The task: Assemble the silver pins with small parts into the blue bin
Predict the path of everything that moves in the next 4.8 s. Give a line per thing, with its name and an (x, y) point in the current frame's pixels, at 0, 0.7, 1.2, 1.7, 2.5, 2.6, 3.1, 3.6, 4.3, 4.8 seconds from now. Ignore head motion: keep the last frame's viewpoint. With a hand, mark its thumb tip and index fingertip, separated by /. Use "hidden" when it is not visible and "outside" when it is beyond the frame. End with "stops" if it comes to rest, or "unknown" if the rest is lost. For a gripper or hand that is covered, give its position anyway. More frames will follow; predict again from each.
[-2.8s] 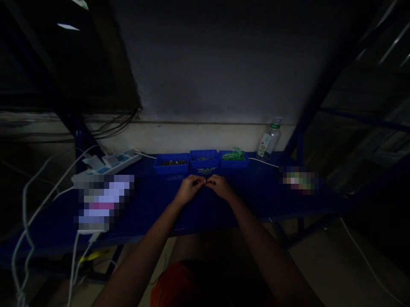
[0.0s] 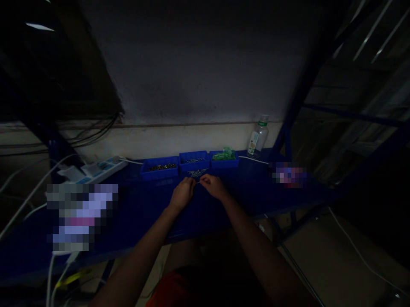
silver pin: (195, 182) (194, 181) (198, 185) (197, 185) (197, 182) (198, 182) (196, 179) (197, 182) (196, 181) (184, 160)
left hand: (195, 183)/(196, 186) (194, 182)/(194, 180) (196, 188)/(198, 188) (197, 188)/(198, 187) (197, 184)/(197, 184) (198, 185)/(199, 185) (194, 181)/(195, 179) (196, 183)/(197, 182) (196, 185)/(197, 185) (187, 162)/(185, 163)

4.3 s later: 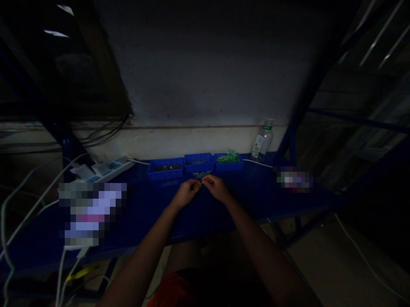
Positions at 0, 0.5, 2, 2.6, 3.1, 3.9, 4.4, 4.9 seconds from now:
silver pin: (201, 182) (189, 161) hidden hidden hidden hidden hidden hidden
left hand: (201, 187)/(202, 186) (192, 164)/(191, 164) (199, 182)/(200, 185) (200, 186)/(201, 185) (198, 182)/(199, 182) (202, 186)/(202, 187) (201, 185)/(203, 184) (204, 188)/(206, 185)
right hand: (204, 182)/(202, 181) (207, 183)/(205, 177) (204, 183)/(203, 181) (206, 182)/(204, 181) (202, 184)/(201, 187) (205, 183)/(203, 184) (202, 188)/(202, 188) (202, 188)/(203, 190)

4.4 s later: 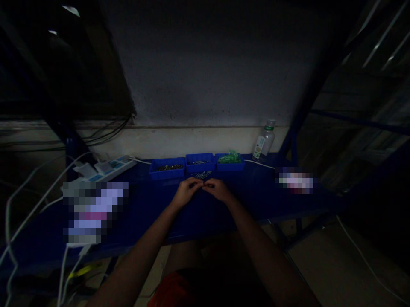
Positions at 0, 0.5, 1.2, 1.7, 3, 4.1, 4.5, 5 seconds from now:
left hand: (203, 184)/(204, 183) (205, 188)/(207, 184) (203, 190)/(203, 190) (202, 187)/(203, 184) (193, 175)/(192, 176) (201, 183)/(202, 184) (205, 189)/(207, 185) (200, 189)/(202, 188)

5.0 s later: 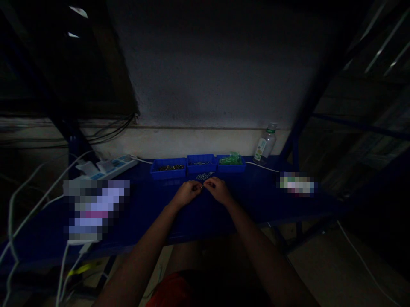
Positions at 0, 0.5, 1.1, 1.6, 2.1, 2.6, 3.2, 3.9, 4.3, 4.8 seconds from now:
silver pin: (203, 185) (204, 184) (204, 185) (192, 163) hidden hidden hidden hidden hidden hidden
left hand: (200, 189)/(202, 189) (202, 186)/(204, 184) (202, 190)/(204, 189) (194, 166)/(192, 166) (199, 179)/(200, 179) (202, 188)/(202, 188) stops

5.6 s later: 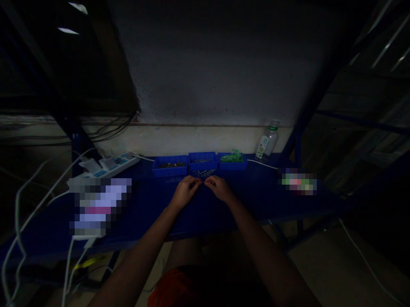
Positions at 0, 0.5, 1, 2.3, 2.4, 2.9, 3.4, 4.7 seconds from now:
silver pin: hidden hidden hidden hidden hidden (194, 179) (203, 184) (203, 182)
left hand: (200, 184)/(202, 182) (200, 184)/(201, 185) (201, 184)/(202, 185) (196, 177)/(193, 177) (197, 175)/(194, 176) (193, 178)/(195, 179) (201, 185)/(203, 185) (201, 185)/(203, 184)

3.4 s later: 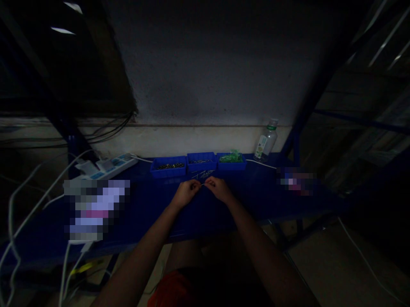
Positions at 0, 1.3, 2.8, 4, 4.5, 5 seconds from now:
silver pin: (202, 185) (202, 183) (203, 184) (195, 160) hidden hidden
left hand: (200, 186)/(202, 186) (201, 186)/(203, 185) (203, 186)/(204, 185) (197, 161)/(195, 160) (194, 177)/(192, 178) (194, 178)/(192, 179)

